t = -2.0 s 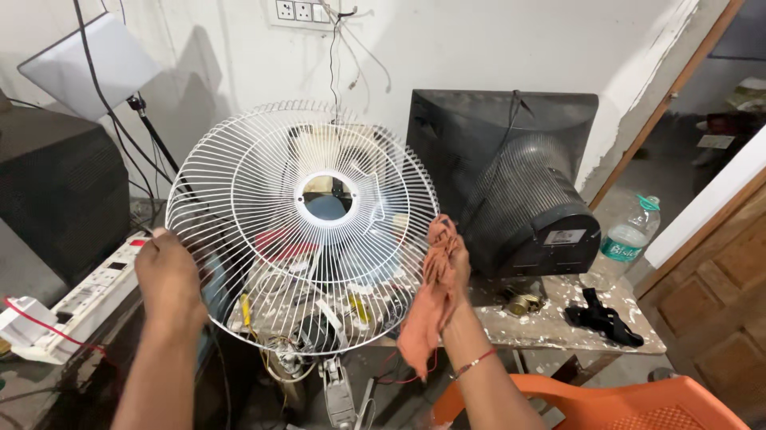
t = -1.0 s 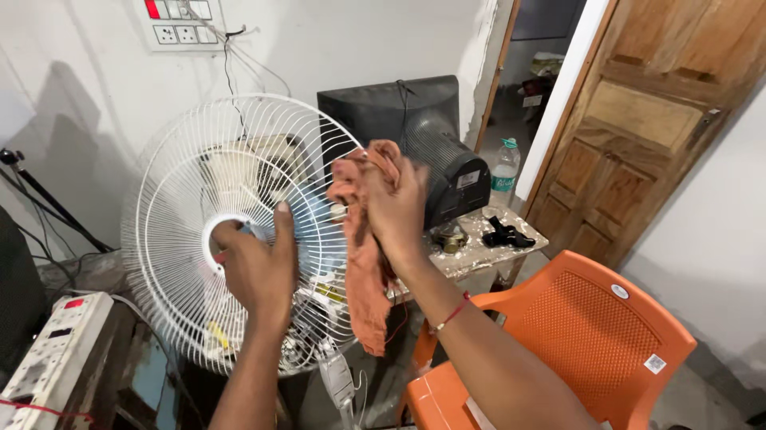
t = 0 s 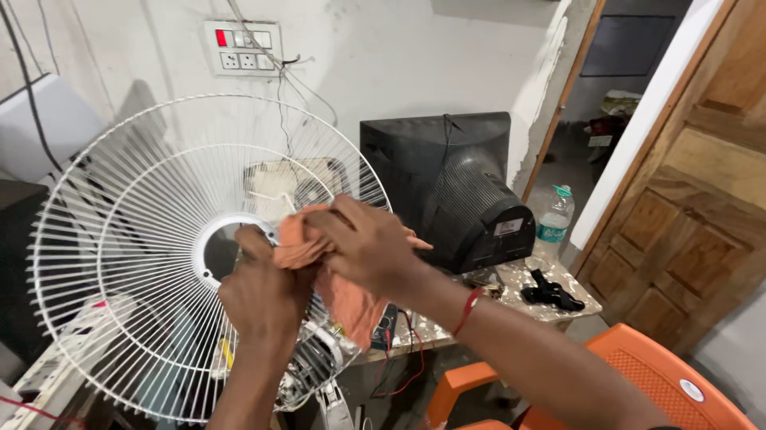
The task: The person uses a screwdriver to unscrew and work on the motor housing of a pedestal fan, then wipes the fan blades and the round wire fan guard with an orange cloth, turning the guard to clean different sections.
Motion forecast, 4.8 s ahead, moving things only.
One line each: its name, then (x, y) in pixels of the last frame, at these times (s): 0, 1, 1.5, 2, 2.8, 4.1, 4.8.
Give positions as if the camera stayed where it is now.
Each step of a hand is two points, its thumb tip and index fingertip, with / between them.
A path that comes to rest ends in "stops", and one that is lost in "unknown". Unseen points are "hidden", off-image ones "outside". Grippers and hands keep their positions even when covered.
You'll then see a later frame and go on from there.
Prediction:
round white wire fan guard: (218, 253) (247, 286) (251, 289) (234, 299) (247, 272) (169, 299) (167, 310)
orange cloth: (335, 272) (353, 240) (343, 244) (384, 184) (349, 252) (296, 364) (326, 245)
left hand: (324, 247)/(253, 245) (335, 315)/(275, 272) (327, 322)/(275, 269) (311, 354)/(263, 290) (236, 254)/(229, 268) (222, 302)/(224, 295) (234, 322)/(226, 319)
right hand: (320, 242)/(319, 211) (316, 191)/(342, 183) (325, 228)/(320, 203) (377, 176)/(388, 168) (332, 222)/(334, 218) (306, 368)/(270, 345) (333, 228)/(343, 209)

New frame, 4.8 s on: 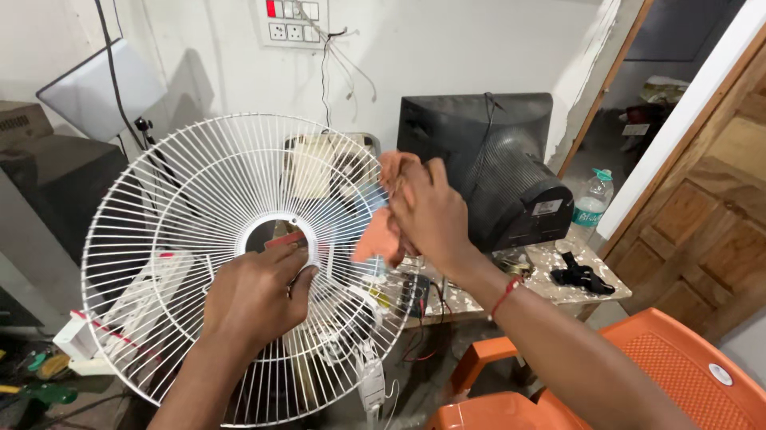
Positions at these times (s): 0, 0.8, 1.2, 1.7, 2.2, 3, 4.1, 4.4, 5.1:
round white wire fan guard: (254, 257) (298, 270) (269, 263) (270, 267) (259, 285) (260, 278) (258, 260) (261, 234) (241, 248)
orange cloth: (387, 209) (263, 231) (333, 213) (371, 190) (331, 188) (329, 184) (384, 208) (368, 227) (292, 273)
left hand: (310, 272)/(302, 269) (338, 299)/(335, 300) (312, 284)/(309, 284) (314, 303)/(310, 300) (304, 322)/(290, 323) (303, 311)/(294, 312) (300, 279)/(274, 286) (281, 228)/(247, 223) (287, 262)/(280, 230)
right hand: (394, 193)/(404, 176) (285, 249)/(263, 227) (333, 220)/(324, 205) (378, 181)/(381, 163) (348, 175)/(334, 154) (331, 181)/(323, 166) (392, 180)/(383, 179) (384, 203)/(377, 203) (292, 267)/(279, 241)

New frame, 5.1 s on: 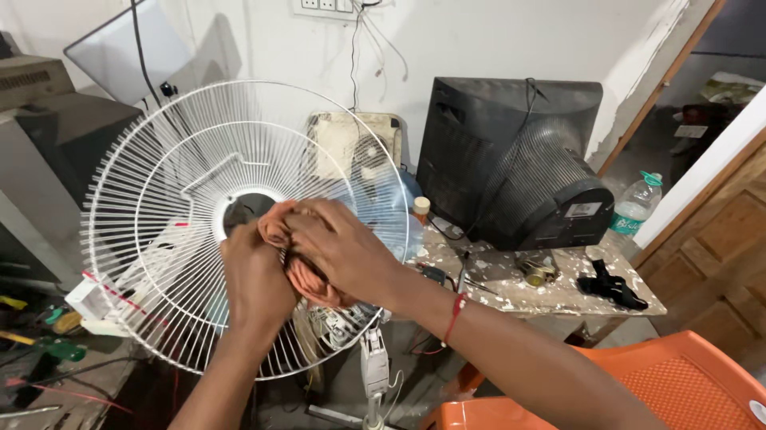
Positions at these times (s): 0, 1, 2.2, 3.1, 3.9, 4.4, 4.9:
round white wire fan guard: (249, 225) (261, 238) (199, 213) (236, 260) (255, 259) (254, 251) (275, 236)
orange cloth: (299, 257) (290, 245) (273, 203) (391, 184) (383, 195) (393, 229) (355, 262)
left hand: (295, 244)/(291, 210) (298, 302)/(298, 264) (247, 255)/(247, 237) (275, 306)/(284, 279) (284, 301)/(295, 275) (281, 266)/(261, 247) (261, 209)/(243, 221)
right hand: (299, 250)/(288, 221) (297, 218)/(279, 180) (281, 259)/(277, 224) (363, 185)/(371, 161) (367, 165)/(380, 150) (404, 167)/(394, 181) (362, 228)/(371, 221)

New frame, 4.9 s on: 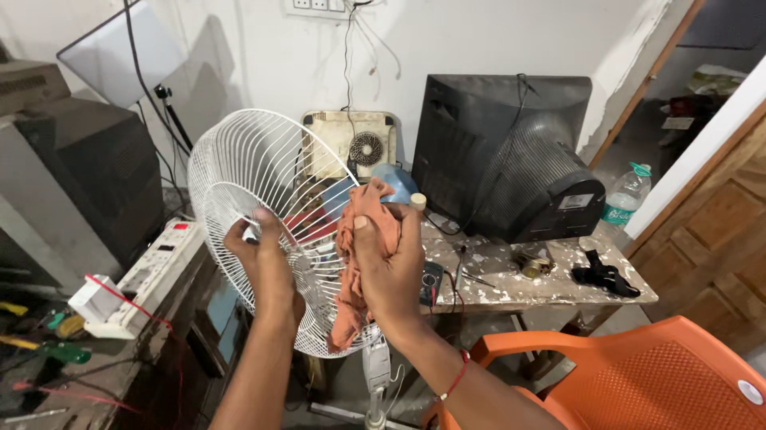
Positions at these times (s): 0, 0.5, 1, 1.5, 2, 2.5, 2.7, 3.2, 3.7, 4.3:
round white wire fan guard: (278, 234) (221, 258) (160, 274) (179, 264) (189, 269) (203, 282) (201, 292) (199, 301) (238, 301) (247, 303)
orange cloth: (357, 257) (339, 270) (298, 253) (279, 216) (318, 175) (285, 226) (323, 196) (267, 227) (253, 261) (278, 236)
left hand: (263, 207)/(244, 221) (240, 235)/(224, 238) (272, 252)/(242, 244) (265, 259)/(246, 252) (268, 268)/(253, 261) (281, 303)/(267, 285) (278, 312)/(264, 295) (286, 331)/(273, 311) (303, 347)/(297, 325) (316, 362)/(314, 343)
right hand: (363, 223)/(371, 217) (326, 260)/(344, 237) (278, 252)/(287, 225) (262, 239)/(265, 208) (303, 173)/(310, 160) (300, 248)/(284, 239) (328, 217)/(325, 202) (265, 241)/(252, 228) (266, 284)/(248, 260) (275, 263)/(268, 237)

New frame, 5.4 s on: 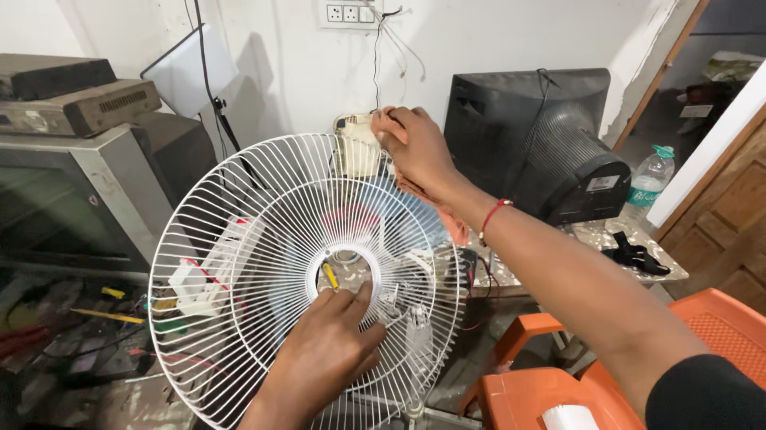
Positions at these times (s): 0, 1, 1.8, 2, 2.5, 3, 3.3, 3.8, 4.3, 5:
round white wire fan guard: (318, 281) (335, 303) (338, 294) (343, 286) (304, 263) (324, 262) (398, 246) (453, 161) (449, 204) (474, 243)
orange cloth: (409, 173) (340, 140) (300, 282) (349, 219) (380, 261) (457, 228) (452, 251) (478, 263) (441, 198) (380, 188)
left hand: (372, 357)/(370, 333) (377, 386)/(388, 370) (386, 344)/(379, 329) (385, 344)/(385, 326) (361, 301)/(354, 281) (334, 262)/(329, 254) (377, 258)/(372, 248) (362, 186)/(348, 189) (339, 217)/(312, 190) (350, 222)/(336, 188)
right hand: (381, 136)/(383, 117) (328, 149)/(324, 144) (331, 280)/(301, 274) (379, 248)/(354, 225) (414, 267)/(389, 265) (453, 222)/(444, 221) (461, 210)/(439, 213) (439, 294)/(411, 264) (432, 163)/(436, 163) (394, 183)/(392, 147)

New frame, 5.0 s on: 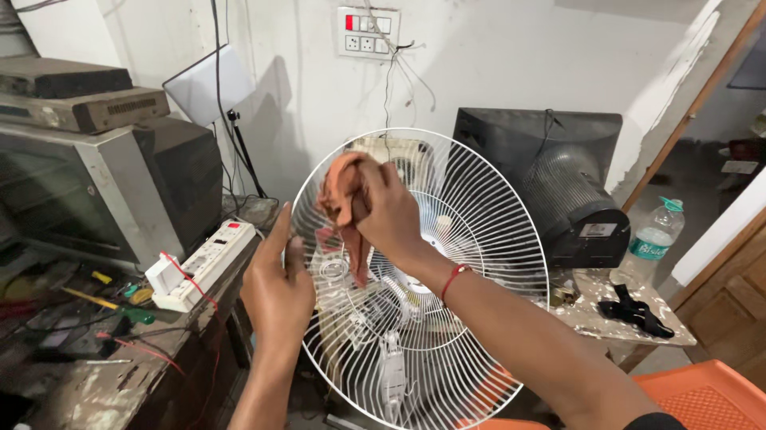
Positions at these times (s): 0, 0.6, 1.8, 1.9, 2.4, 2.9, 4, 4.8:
round white wire fan guard: (419, 275) (367, 278) (363, 280) (352, 279) (359, 279) (377, 279) (333, 219) (304, 231)
orange cloth: (345, 209) (303, 257) (282, 310) (290, 327) (318, 218) (329, 197) (316, 290) (342, 302)
left hand: (296, 238)/(286, 204) (270, 244)/(271, 201) (236, 251)/(235, 225) (231, 247)/(227, 220) (241, 251)/(238, 224) (253, 262)/(248, 235) (221, 288)/(200, 271) (311, 295)/(314, 265)
right hand: (361, 205)/(361, 170) (310, 271)/(300, 239) (310, 335)/(307, 323) (328, 353)/(315, 333) (328, 220)/(320, 205) (339, 219)/(329, 202) (318, 262)/(334, 224) (322, 263)/(315, 235)

